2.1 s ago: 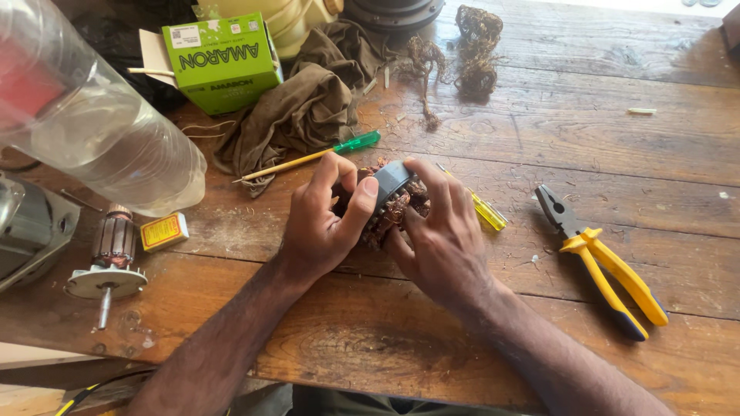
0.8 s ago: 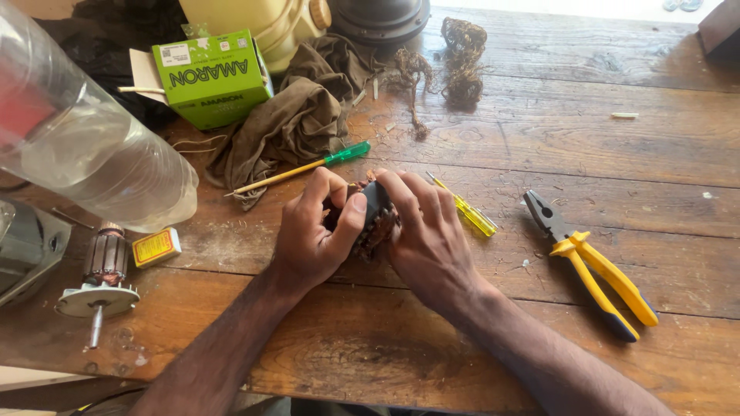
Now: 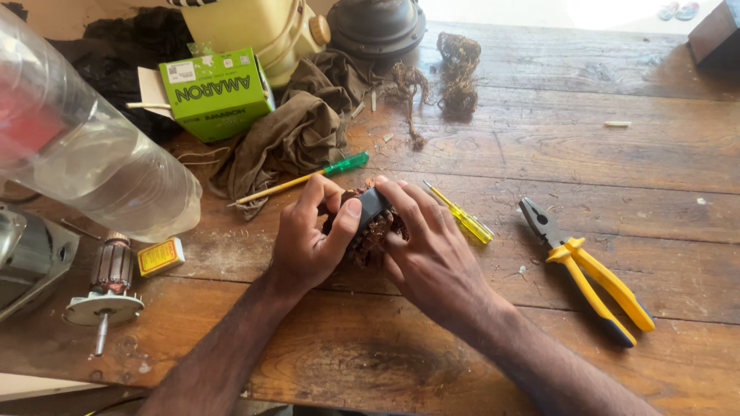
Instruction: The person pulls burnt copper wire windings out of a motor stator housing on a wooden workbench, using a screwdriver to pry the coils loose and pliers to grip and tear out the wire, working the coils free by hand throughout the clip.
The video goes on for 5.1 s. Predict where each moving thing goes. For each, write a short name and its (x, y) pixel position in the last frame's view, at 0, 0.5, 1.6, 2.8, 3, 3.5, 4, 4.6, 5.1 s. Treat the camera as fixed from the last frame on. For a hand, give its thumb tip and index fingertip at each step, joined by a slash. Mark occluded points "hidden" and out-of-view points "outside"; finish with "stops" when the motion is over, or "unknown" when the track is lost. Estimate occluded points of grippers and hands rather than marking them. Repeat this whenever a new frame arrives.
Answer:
grey motor stator with copper windings: (368, 220) (371, 217) (373, 218) (371, 210) (367, 206) (363, 206) (352, 196) (356, 200) (364, 204)
small yellow tester screwdriver: (461, 215) (461, 215) (417, 262) (419, 253) (410, 248) (420, 247) (408, 245) (401, 240) (413, 247)
left hand: (355, 205)/(335, 206) (361, 217)/(337, 203) (389, 265)/(381, 197) (389, 255)/(364, 181) (388, 252)/(356, 176) (391, 253)/(348, 172) (380, 243)/(322, 155) (382, 253)/(335, 154) (386, 252)/(354, 162)
right hand: (386, 252)/(390, 235) (435, 221)/(437, 216) (413, 275)/(410, 255) (422, 240)/(432, 235) (417, 241)/(428, 235) (427, 232)/(434, 231) (428, 241)/(440, 232) (409, 264)/(409, 249) (411, 259)/(399, 236)

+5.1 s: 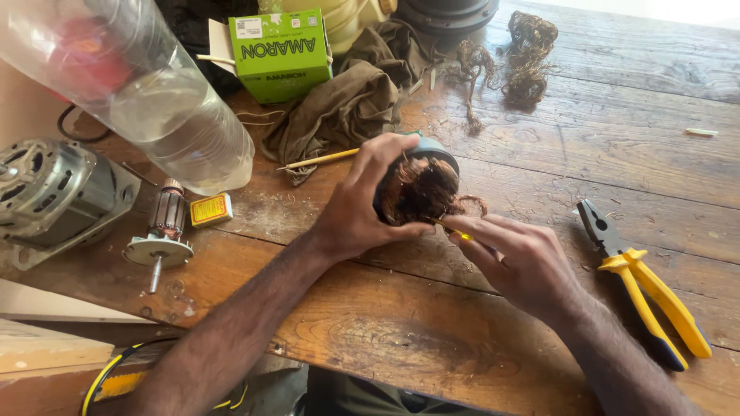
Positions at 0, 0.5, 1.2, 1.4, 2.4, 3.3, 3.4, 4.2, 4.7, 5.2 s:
grey motor stator with copper windings: (417, 184) (416, 183) (435, 200) (441, 207) (433, 193) (432, 189) (435, 190) (442, 191) (437, 199) (438, 201)
small yellow tester screwdriver: (461, 235) (443, 225) (475, 245) (482, 253) (526, 201) hidden hidden (501, 194) stops
yellow-handled pliers: (627, 266) (627, 266) (627, 266) (627, 266) (627, 266) (627, 266) (627, 266) (627, 266) (631, 269) (592, 288)
left hand: (432, 235)/(414, 140) (434, 236)/(401, 132) (449, 249)/(443, 178) (457, 246)/(458, 187) (428, 214)/(440, 159) (423, 209)/(429, 143) (427, 208)/(430, 145) (441, 216)/(445, 160) (438, 220)/(443, 166) (416, 200)/(443, 171)
right hand: (456, 247)/(447, 221) (461, 250)/(455, 229) (456, 251)/(456, 233) (453, 250)/(451, 229) (515, 189)/(516, 184) (430, 232)/(435, 209) (435, 226)/(436, 210) (447, 222)/(448, 204) (621, 294)/(665, 293) (604, 335)/(571, 326)

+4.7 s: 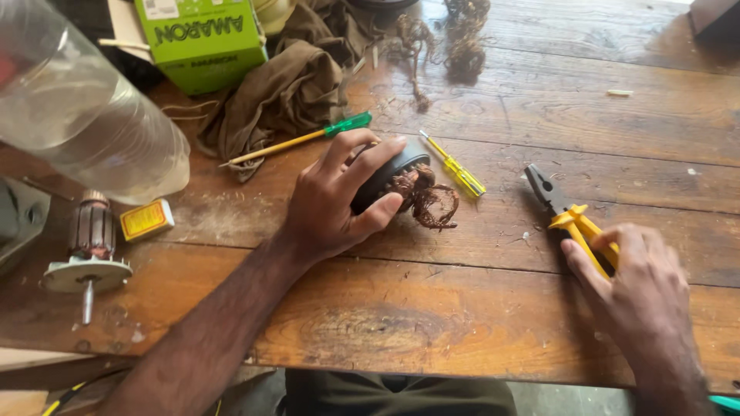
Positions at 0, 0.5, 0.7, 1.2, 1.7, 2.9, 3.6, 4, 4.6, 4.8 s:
yellow-handled pliers: (572, 223) (542, 245) (435, 302) (407, 276) (418, 260) (421, 252) (408, 242) (414, 234) (404, 220) (397, 232)
left hand: (396, 198)/(394, 143) (371, 181)/(395, 148) (368, 184)/(394, 148) (372, 187)/(394, 149) (385, 179)/(398, 142) (374, 162)/(383, 129) (368, 166)/(382, 133) (377, 161)/(389, 132) (372, 160)/(383, 128) (367, 157)/(380, 126)
right hand: (566, 247)/(601, 241) (556, 286)/(527, 283) (470, 363)/(439, 337) (429, 341)/(399, 304) (439, 318)/(415, 286) (463, 307)/(421, 281) (439, 292)/(414, 270) (428, 284)/(422, 264) (431, 249)/(412, 235) (427, 283)/(395, 252)

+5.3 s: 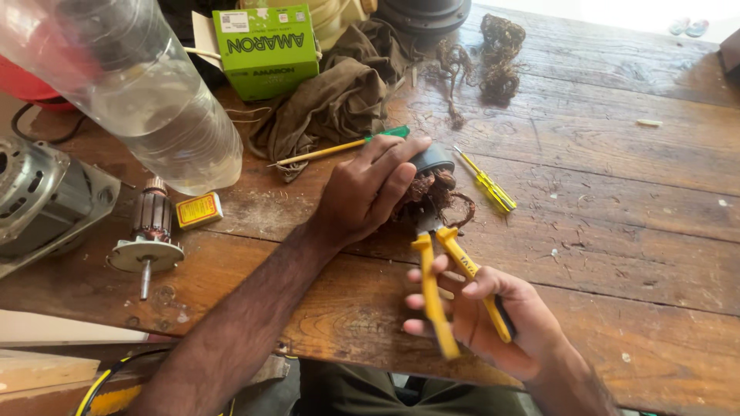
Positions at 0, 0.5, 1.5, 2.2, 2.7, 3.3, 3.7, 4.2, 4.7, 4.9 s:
grey motor stator with copper windings: (423, 176) (426, 169) (423, 167) (412, 174) (407, 172) (406, 172) (411, 173) (408, 170) (406, 171) (402, 171)
yellow-handled pliers: (437, 244) (442, 231) (443, 222) (577, 244) (575, 236) stops
left hand: (409, 167)/(422, 140) (417, 164)/(428, 137) (414, 157)/(423, 131) (402, 163)/(398, 105) (407, 166)/(384, 92) (413, 164)/(397, 116) (413, 166)/(393, 116) (393, 145)/(398, 146) (396, 149)/(408, 157) (394, 138)/(409, 147)
right hand: (467, 288)/(435, 266) (468, 273)/(458, 256) (466, 252)/(440, 242) (573, 291)/(592, 256) (416, 201)/(432, 113) (403, 167)/(422, 131) (404, 172)/(425, 127) (423, 174)/(424, 124) (426, 196)/(421, 115) (435, 198)/(418, 121)

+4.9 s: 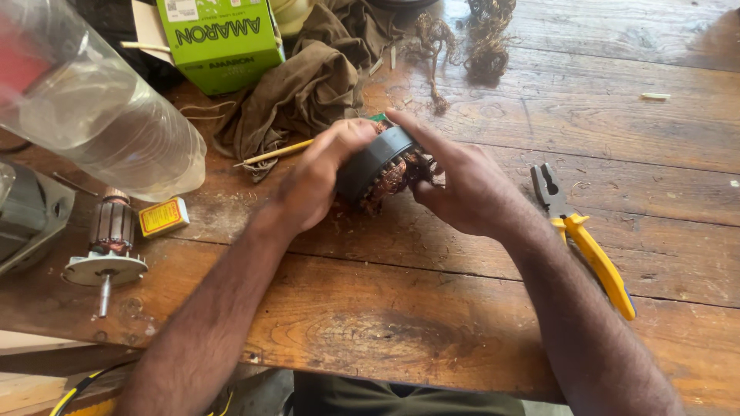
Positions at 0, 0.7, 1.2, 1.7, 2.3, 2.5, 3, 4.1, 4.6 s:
left hand: (362, 128)/(385, 136) (338, 131)/(365, 139) (340, 129)/(355, 153) (354, 146)/(351, 143) (393, 182)/(367, 120) (392, 182)/(365, 120) (390, 180)/(352, 121) (381, 179)/(349, 130) (353, 148)/(343, 156)
right hand: (415, 190)/(392, 107) (393, 186)/(398, 110) (390, 156)/(410, 128) (433, 172)/(449, 142) (392, 194)/(396, 174) (391, 192)/(389, 168) (395, 181)/(403, 124) (402, 184)/(402, 174) (383, 185)/(402, 179)

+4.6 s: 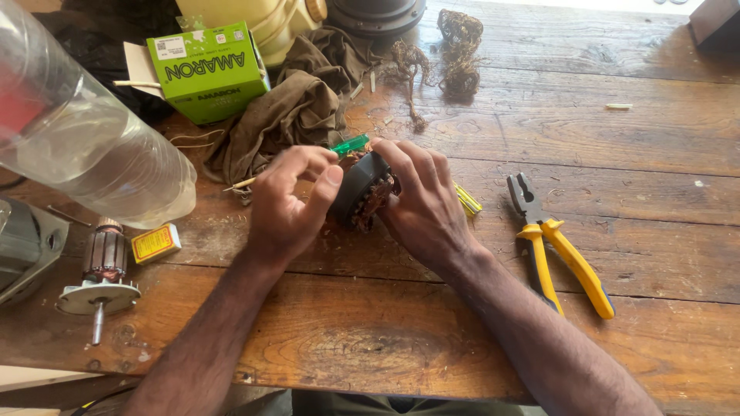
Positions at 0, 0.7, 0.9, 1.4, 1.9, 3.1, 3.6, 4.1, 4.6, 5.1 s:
grey motor stator with copper windings: (362, 188) (375, 190) (378, 189) (380, 183) (375, 191) (372, 194) (372, 198) (373, 197) (370, 195) (367, 195)
left hand: (335, 169)/(327, 176) (356, 178)/(346, 183) (360, 183)/(357, 182) (336, 179)/(364, 172) (340, 174)/(358, 157) (347, 191)/(354, 135) (343, 191)/(352, 153) (358, 187)/(373, 145) (352, 175)/(369, 149) (358, 182)/(355, 132)
right hand: (368, 202)/(386, 195) (394, 179)/(393, 144) (391, 178)/(395, 144) (385, 186)/(397, 171) (391, 182)/(393, 167) (382, 202)/(387, 183) (389, 213)/(396, 198) (384, 210)/(399, 214) (394, 212)/(396, 214) (392, 211)/(387, 207)

